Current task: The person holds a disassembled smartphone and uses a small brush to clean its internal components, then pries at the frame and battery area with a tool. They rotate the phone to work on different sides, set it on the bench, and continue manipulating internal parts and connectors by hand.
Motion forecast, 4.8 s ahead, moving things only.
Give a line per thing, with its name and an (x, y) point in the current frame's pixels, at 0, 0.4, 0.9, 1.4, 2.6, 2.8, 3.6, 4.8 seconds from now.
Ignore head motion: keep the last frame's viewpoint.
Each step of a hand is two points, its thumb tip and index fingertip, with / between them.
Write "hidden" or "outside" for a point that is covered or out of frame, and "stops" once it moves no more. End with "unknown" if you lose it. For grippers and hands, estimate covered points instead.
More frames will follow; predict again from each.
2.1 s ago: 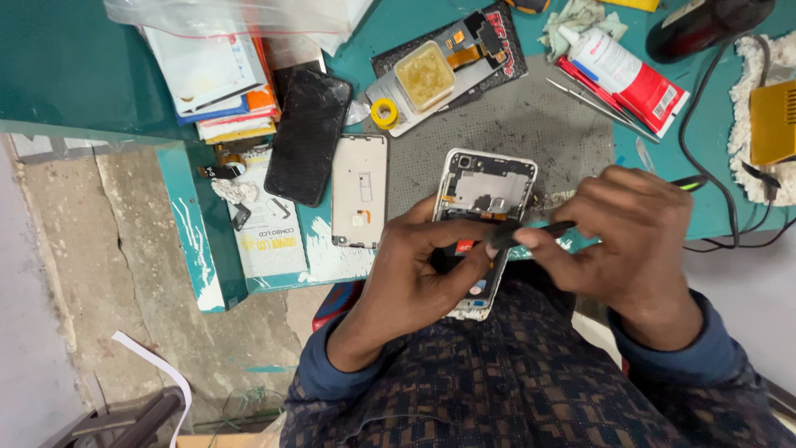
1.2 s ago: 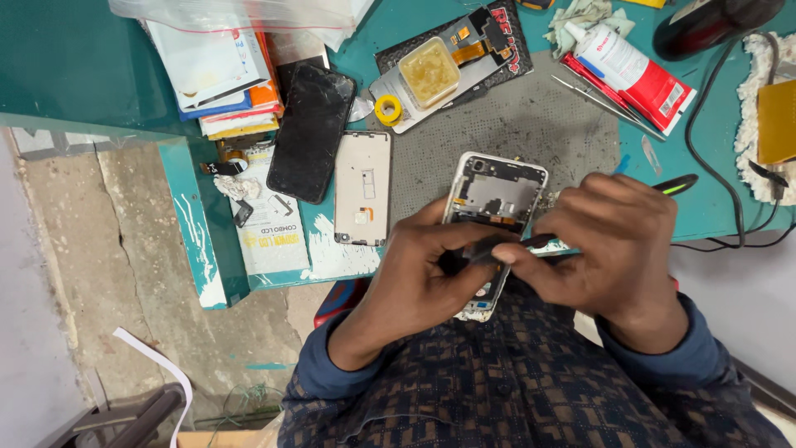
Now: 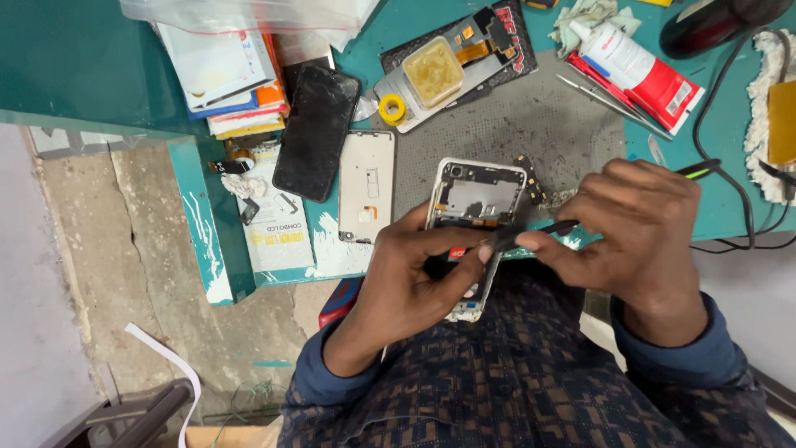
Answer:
opened white smartphone with battery: (470, 236) (443, 223) (415, 203) (413, 172) (425, 154) (415, 153) (416, 158) (422, 164)
green and black toothbrush: (599, 209) (643, 168) (615, 142) (607, 139) stops
small black circuit board: (530, 180) (530, 180) (530, 180) (529, 179) (444, 244) (450, 228) (495, 226) (424, 229)
left hand: (485, 251)/(493, 234) (464, 231)/(468, 213) (434, 220)/(423, 185) (451, 218)/(306, 148) (466, 236)/(389, 143) (468, 231)/(378, 151) (472, 236)/(378, 153) (472, 250)/(378, 156)
right hand: (503, 233)/(569, 226) (606, 151)/(613, 177) (598, 144)/(606, 140) (532, 189)/(547, 175) (527, 242)/(524, 242) (547, 225)/(571, 169) (578, 220)/(618, 181) (526, 219)/(524, 217)

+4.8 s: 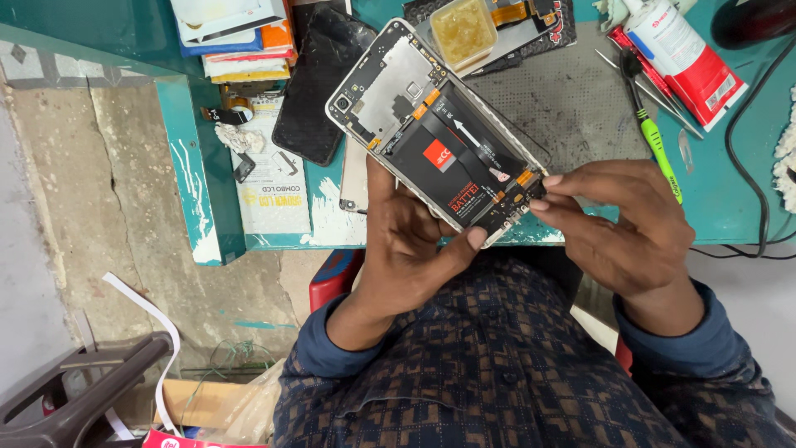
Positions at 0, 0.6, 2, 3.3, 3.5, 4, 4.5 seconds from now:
opened white smartphone with battery: (438, 134) (439, 135) (456, 142) (457, 140) (456, 140) (446, 136) (447, 138)
small black circuit board: (512, 210) (511, 215) (513, 230) (515, 229) (514, 229) (517, 220) (514, 221)
left hand: (480, 232)/(391, 120) (481, 225)/(407, 122) (485, 237)/(429, 123) (491, 245)/(428, 122) (490, 245)/(425, 116) (486, 240)/(403, 114) (496, 240)/(420, 126)
right hand: (539, 205)/(540, 202) (549, 205)/(537, 192) (573, 237)/(546, 216) (590, 241)/(536, 212) (589, 243)/(533, 213) (572, 238)/(627, 140) (537, 213)/(562, 146)

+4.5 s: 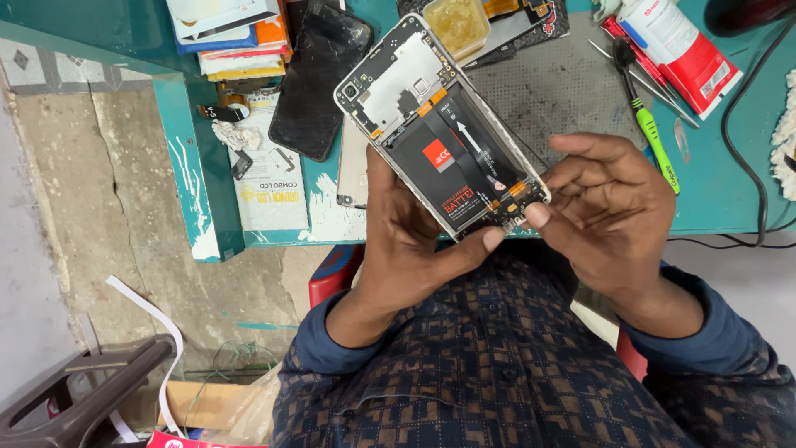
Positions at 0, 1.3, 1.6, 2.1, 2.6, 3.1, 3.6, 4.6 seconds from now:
opened white smartphone with battery: (442, 131) (434, 171) (438, 171) (401, 167) (382, 159) (401, 156) (421, 153) (444, 168)
green and black toothbrush: (645, 118) (645, 118) (645, 118) (645, 118) (647, 124) (650, 134) (654, 157) (663, 159)
small black circuit board: (510, 212) (519, 207) (522, 208) (477, 212) (457, 205) (475, 210) (500, 214) (510, 235)
left hand: (493, 232)/(415, 120) (491, 230)/(462, 183) (494, 230)/(478, 190) (470, 223)/(448, 197) (444, 215)/(416, 175) (462, 224)/(437, 177) (477, 230)/(444, 164) (493, 246)/(466, 181)
right hand: (534, 205)/(557, 138) (521, 201)/(575, 146) (522, 202)/(577, 150) (606, 123)/(618, 107) (629, 112)/(639, 99) (650, 144)/(623, 177) (611, 166)/(646, 190) (537, 216)/(572, 132)

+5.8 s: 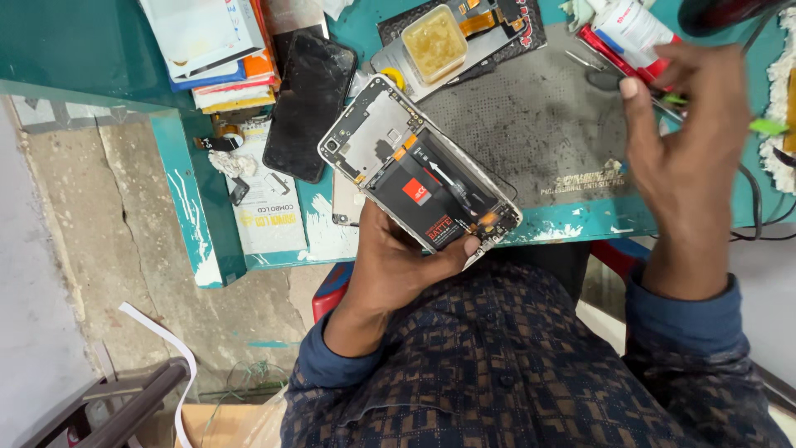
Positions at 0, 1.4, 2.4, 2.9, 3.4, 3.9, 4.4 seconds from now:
opened white smartphone with battery: (419, 172) (491, 210) (508, 221) (512, 222) (513, 225) (506, 230) (499, 226)
green and black toothbrush: (680, 102) (618, 108) stops
small black circuit board: (494, 228) (571, 190) (574, 198) (574, 199) (577, 200) (568, 201) (563, 191)
left hand: (474, 244)/(452, 185) (483, 225)/(477, 193) (491, 241)/(481, 218) (492, 247)/(487, 215) (492, 251)/(487, 219) (486, 253)/(482, 215) (485, 241)/(485, 206)
right hand: (633, 103)/(662, 72) (561, 206)/(581, 133) (559, 211)/(580, 198) (570, 205)/(602, 184) (572, 206)/(602, 185) (568, 204)/(625, 173) (556, 190)/(604, 136)

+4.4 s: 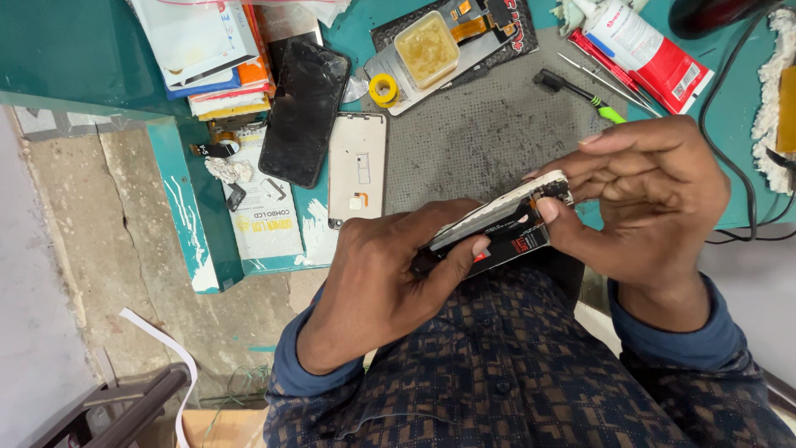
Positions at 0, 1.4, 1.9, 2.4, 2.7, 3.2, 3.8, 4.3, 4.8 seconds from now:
opened white smartphone with battery: (493, 229) (491, 220) (511, 229) (511, 233) (511, 233) (512, 183) (508, 221) (503, 227) (497, 230)
small black circuit board: (556, 194) (552, 180) (583, 173) (585, 164) (578, 159) (553, 129) (537, 173) (522, 184) (516, 184)
left hand: (478, 245)/(478, 210) (485, 228)/(486, 194) (465, 231)/(495, 197) (450, 233)/(495, 191) (456, 234)/(498, 179) (440, 199)/(453, 166) (459, 201)/(469, 160) (458, 196)/(475, 167) (461, 198)/(470, 171)
right hand: (550, 193)/(595, 139) (554, 179)/(569, 128) (553, 159)/(593, 136) (571, 151)/(608, 135) (586, 150)/(615, 128) (556, 193)/(593, 109) (551, 225)/(572, 142) (543, 230)/(558, 147) (516, 223)/(535, 196)

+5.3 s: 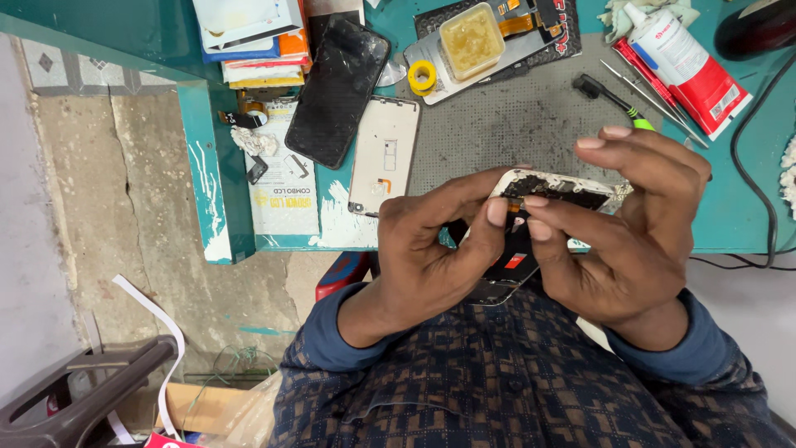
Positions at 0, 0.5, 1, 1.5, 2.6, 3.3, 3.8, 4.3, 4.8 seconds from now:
opened white smartphone with battery: (529, 233) (529, 233) (530, 237) (545, 251) (545, 255) (547, 243) (525, 247) (535, 250) (536, 268)
small black circuit board: (556, 194) (560, 194) (558, 200) (550, 246) (550, 251) (556, 236) (540, 203) (537, 204) (535, 244)
left hand: (501, 201)/(510, 174) (506, 203)/(515, 176) (509, 212)/(510, 179) (513, 249)/(517, 216) (524, 261)/(519, 223) (521, 246)/(518, 206) (488, 207)/(501, 177) (480, 212)/(488, 185) (476, 237)/(486, 196)
right hand: (523, 212)/(533, 203) (527, 210)/(537, 208) (528, 219)/(549, 208) (537, 254)/(570, 206) (530, 258)/(564, 216) (533, 240)/(558, 201) (542, 246)/(578, 170) (545, 276)/(587, 197) (534, 301)/(579, 223)

